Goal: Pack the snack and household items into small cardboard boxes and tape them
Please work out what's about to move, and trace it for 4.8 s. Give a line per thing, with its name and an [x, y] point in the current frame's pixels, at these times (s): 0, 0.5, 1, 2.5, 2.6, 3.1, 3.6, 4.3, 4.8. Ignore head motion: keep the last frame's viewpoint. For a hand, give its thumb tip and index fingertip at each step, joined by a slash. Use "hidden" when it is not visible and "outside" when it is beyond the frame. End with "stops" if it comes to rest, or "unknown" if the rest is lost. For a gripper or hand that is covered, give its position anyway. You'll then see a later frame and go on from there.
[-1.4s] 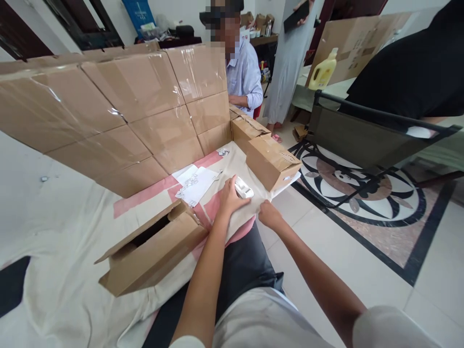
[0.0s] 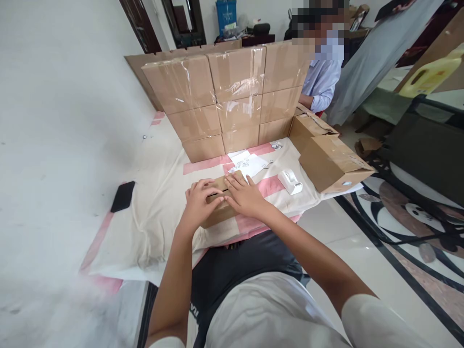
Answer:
small cardboard box: [220, 198] [216, 198] [217, 198] [222, 195] [224, 195] [226, 195] [226, 193] [232, 190] [264, 196]
strip of clear tape: [221, 196] [215, 191] [216, 188] [221, 192] stops
left hand: [221, 197]/[222, 195] [219, 192]/[210, 177] [220, 192]/[212, 181] [215, 193]/[210, 184] [216, 193]/[209, 185] [215, 194]/[209, 184] [216, 193]/[210, 184] [215, 196]/[210, 185] [216, 193]/[217, 183]
right hand: [225, 195]/[222, 181] [224, 195]/[224, 180] [223, 195]/[222, 182] [256, 190]/[257, 193] [256, 193]/[256, 197] [251, 193]/[251, 197] [251, 194]/[253, 198] [246, 216]/[248, 179] [290, 231]/[293, 197]

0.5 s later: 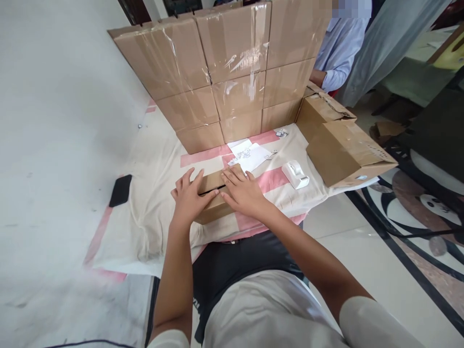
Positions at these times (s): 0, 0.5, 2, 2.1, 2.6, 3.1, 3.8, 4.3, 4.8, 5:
small cardboard box: [213, 195] [214, 195] [220, 192] [222, 192] [224, 192] [224, 191] [229, 188] [265, 196] [429, 235] [374, 194]
left hand: [217, 189]/[207, 173] [217, 189]/[209, 177] [212, 190]/[207, 180] [212, 191]/[206, 180] [212, 191]/[206, 179] [213, 190]/[207, 179] [212, 193]/[207, 181] [214, 190]/[215, 179] [231, 192]/[232, 195] [231, 195]/[232, 197]
right hand: [222, 193]/[221, 176] [220, 193]/[220, 178] [257, 187]/[258, 190] [256, 190]/[257, 193] [252, 189]/[251, 194] [251, 191]/[253, 195] [245, 215]/[248, 174] [293, 234]/[299, 196] [423, 268]/outside [384, 219]/[430, 205]

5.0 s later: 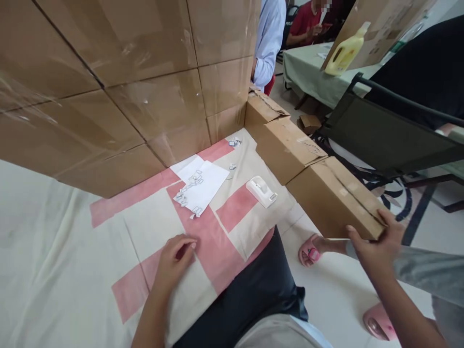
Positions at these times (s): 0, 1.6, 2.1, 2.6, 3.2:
small cardboard box: [336, 199] [331, 173] [278, 151] [166, 104] [166, 104]
sealed cardboard box with printed marks: [290, 148] [286, 140] [271, 119] stops
left hand: [193, 245]/[195, 245] [281, 124]/[259, 123] [237, 151]/[237, 156] [37, 192]/[47, 186] [86, 173]/[93, 168]
right hand: [350, 223]/[379, 204] [337, 195]/[365, 175] unknown

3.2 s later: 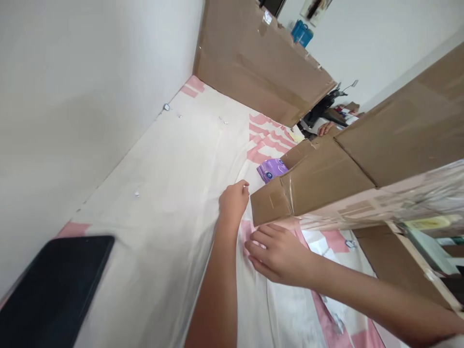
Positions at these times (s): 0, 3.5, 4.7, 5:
small cardboard box: [299, 154] hidden outside outside
purple tissue pack: [272, 171] outside outside outside
left hand: [246, 189]/[249, 186] outside outside outside
right hand: [252, 254]/[253, 250] outside outside outside

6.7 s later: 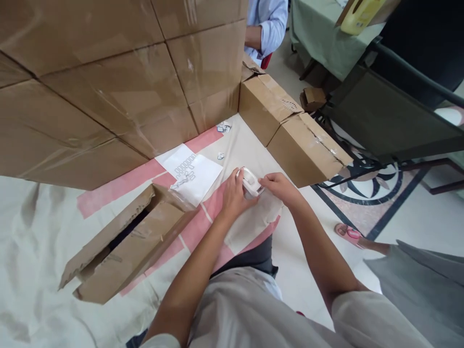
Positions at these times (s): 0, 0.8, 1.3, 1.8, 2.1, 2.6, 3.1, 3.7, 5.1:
small cardboard box: [130, 246] [130, 246] [130, 246] [130, 246] [130, 246] [130, 246] [130, 246] [127, 233] [134, 230]
strip of clear tape: hidden hidden [226, 231] [173, 272] [147, 272] [140, 269] [131, 258] [121, 247] [139, 229]
left hand: [256, 196]/[242, 167] [255, 197]/[244, 169] [225, 224]/[232, 214] [172, 267]/[175, 265] [136, 279]/[138, 268] [122, 280]/[124, 282] unknown
right hand: [257, 181]/[266, 188] [267, 197]/[281, 205] [224, 244]/[235, 241] [170, 291]/[183, 286] [162, 279]/[170, 282] [153, 267]/[165, 270] [146, 216]/[130, 193] [140, 230]/[127, 218] [200, 165]/[190, 165]

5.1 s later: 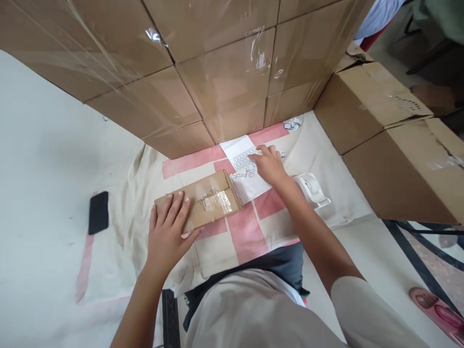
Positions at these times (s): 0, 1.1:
right hand: [260, 160]/[249, 158] [239, 194]/[239, 195]

